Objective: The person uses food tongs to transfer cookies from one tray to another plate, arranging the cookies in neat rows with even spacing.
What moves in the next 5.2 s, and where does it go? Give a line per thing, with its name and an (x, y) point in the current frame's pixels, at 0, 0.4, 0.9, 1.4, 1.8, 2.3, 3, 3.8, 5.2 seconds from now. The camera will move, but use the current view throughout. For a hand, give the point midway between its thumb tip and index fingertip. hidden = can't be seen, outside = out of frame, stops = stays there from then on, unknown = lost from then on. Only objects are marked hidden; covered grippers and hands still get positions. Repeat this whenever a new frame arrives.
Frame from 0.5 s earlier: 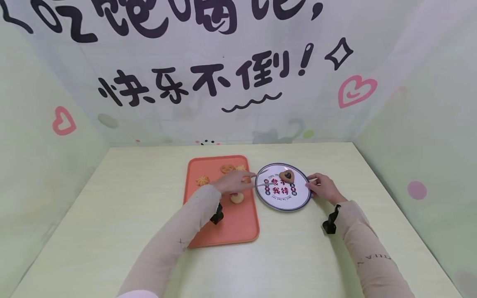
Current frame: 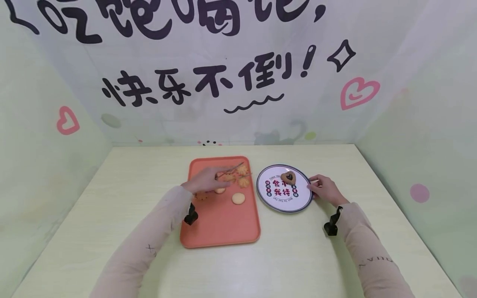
metal food tongs: (230, 175) (218, 168) (213, 169) (211, 171) (212, 172) (215, 171) (215, 172) (215, 170) (258, 180)
flower cookie with dotted center: (230, 171) (230, 171) (230, 171) (230, 171) (230, 171) (230, 171) (230, 169) (230, 169) (271, 177)
left hand: (233, 176) (217, 171) (207, 172) (207, 173) (207, 173) (211, 173) (211, 174) (212, 173) (254, 184)

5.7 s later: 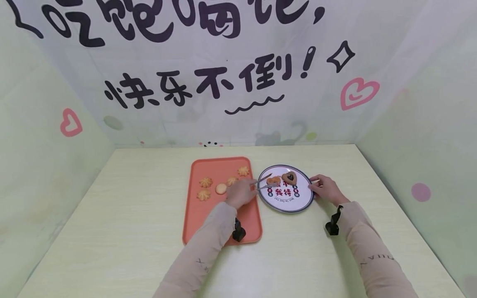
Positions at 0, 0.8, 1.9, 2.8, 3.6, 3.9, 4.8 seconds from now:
metal food tongs: (265, 182) (263, 184) (266, 183) (283, 180) (281, 178) stops
left hand: (259, 187) (260, 186) (262, 186) (280, 183) stops

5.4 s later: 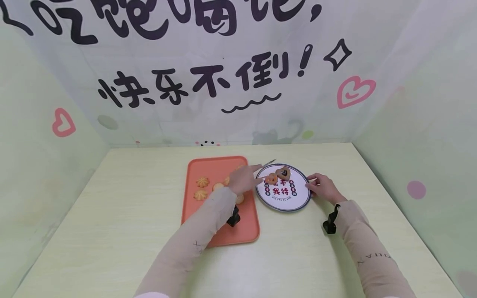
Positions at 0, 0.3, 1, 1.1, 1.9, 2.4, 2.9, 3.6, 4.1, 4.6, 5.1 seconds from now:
metal food tongs: (265, 170) (255, 166) (221, 178) (218, 179) (216, 183) (215, 183) (215, 179) (241, 181) (250, 185) stops
golden swirl butter cookie: (227, 180) (227, 180) (227, 180) (227, 180) (227, 180) (229, 181) (229, 176) (256, 178) (263, 184) stops
left hand: (264, 173) (252, 170) (219, 180) (217, 182) (213, 188) (212, 187) (213, 184) (239, 185) (247, 188) stops

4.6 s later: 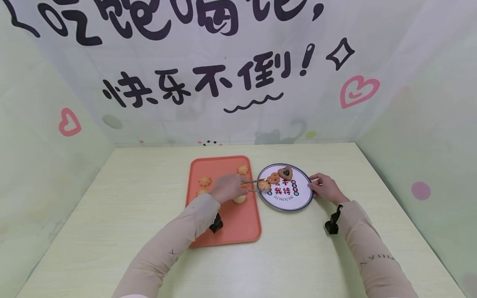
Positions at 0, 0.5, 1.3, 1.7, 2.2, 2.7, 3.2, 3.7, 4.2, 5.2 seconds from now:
metal food tongs: (253, 185) (254, 187) (254, 187) (255, 187) (255, 188) (252, 186) (254, 187) (249, 186) (232, 178) (194, 183)
left hand: (251, 189) (251, 190) (251, 190) (252, 191) (253, 191) (249, 190) (251, 191) (248, 189) (229, 181) (190, 187)

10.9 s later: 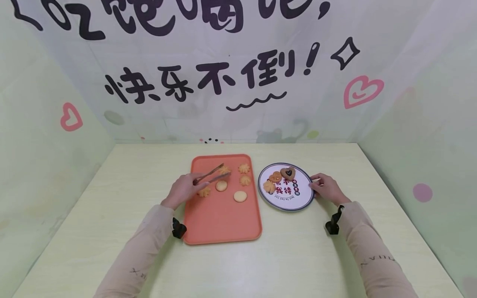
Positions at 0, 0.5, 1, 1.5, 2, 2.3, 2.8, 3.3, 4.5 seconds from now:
metal food tongs: (212, 175) (234, 176) (261, 179) (278, 183) (286, 185) stops
golden swirl butter cookie: (224, 171) (248, 171) (274, 176) (290, 181) (296, 184) stops
left hand: (208, 181) (231, 181) (257, 184) (276, 186) (283, 188) stops

